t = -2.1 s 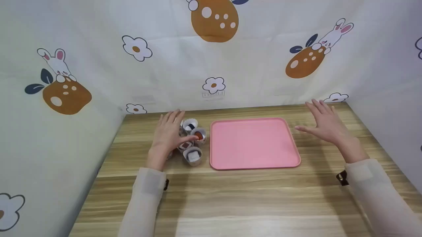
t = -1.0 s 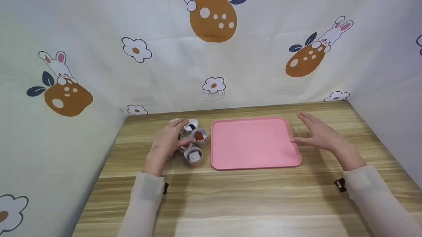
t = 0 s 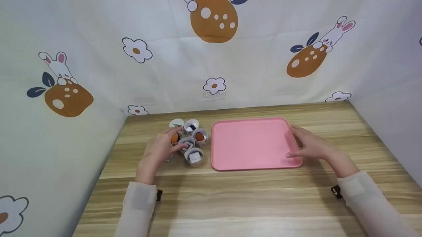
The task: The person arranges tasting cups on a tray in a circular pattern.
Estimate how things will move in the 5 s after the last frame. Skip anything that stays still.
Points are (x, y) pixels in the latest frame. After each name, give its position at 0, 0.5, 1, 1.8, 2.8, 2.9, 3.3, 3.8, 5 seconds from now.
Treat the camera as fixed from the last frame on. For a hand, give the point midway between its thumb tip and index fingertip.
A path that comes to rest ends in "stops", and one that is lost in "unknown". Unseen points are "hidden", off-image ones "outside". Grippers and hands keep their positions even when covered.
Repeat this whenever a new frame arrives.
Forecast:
paper cup with yellow-centered sushi: (168, 156) (168, 156) (168, 156) (168, 156) (166, 151) stops
left hand: (182, 138) (175, 140) (169, 141) (158, 139) (162, 150) (162, 150) (163, 152) (163, 152) (162, 148)

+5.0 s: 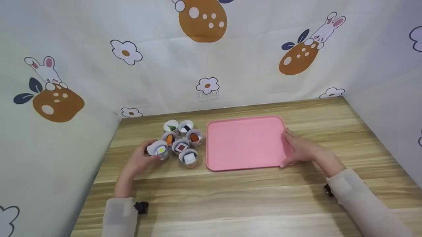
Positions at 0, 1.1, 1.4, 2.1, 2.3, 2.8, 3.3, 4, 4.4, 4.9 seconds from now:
paper cup with yellow-centered sushi: (158, 150) (166, 145) (168, 144) (174, 143) (176, 142) (181, 141) (184, 140) (190, 140) (194, 140) (199, 141)
left hand: (156, 150) (162, 146) (165, 144) (172, 143) (173, 142) (178, 141) (181, 141) (188, 140) (192, 140) (198, 141)

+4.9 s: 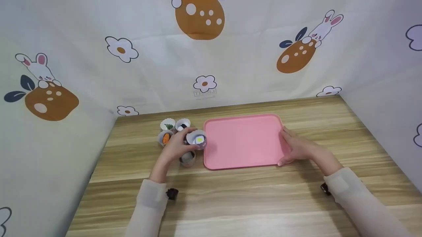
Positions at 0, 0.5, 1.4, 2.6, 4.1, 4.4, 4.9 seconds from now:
paper cup with yellow-centered sushi: (196, 140) (202, 140) (211, 140) (221, 134) (232, 126) (234, 124) (235, 123)
left hand: (195, 139) (200, 139) (209, 139) (219, 134) (231, 127) (232, 124) (233, 123)

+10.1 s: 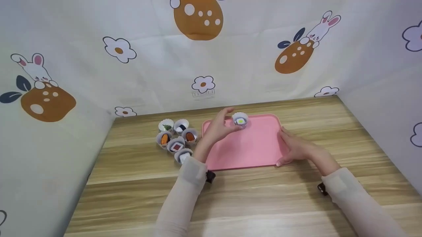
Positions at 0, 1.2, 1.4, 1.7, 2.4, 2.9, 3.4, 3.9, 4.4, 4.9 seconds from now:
left hand: (236, 120) (223, 128) (220, 130) (213, 131) (192, 138) (181, 145) (176, 151) (174, 157) (174, 158) (177, 159)

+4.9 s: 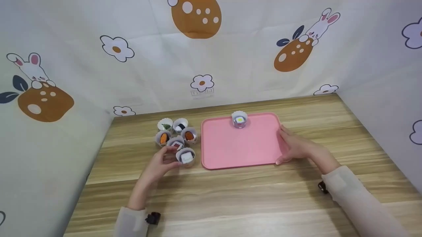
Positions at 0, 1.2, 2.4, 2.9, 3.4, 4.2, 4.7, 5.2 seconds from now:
paper cup with white square sushi: (186, 157) (193, 156) (192, 155) (192, 156) (191, 155) (194, 150) (200, 147) (210, 143)
left hand: (176, 158) (189, 158) (190, 157) (189, 158) (188, 156) (192, 151) (197, 148) (207, 144)

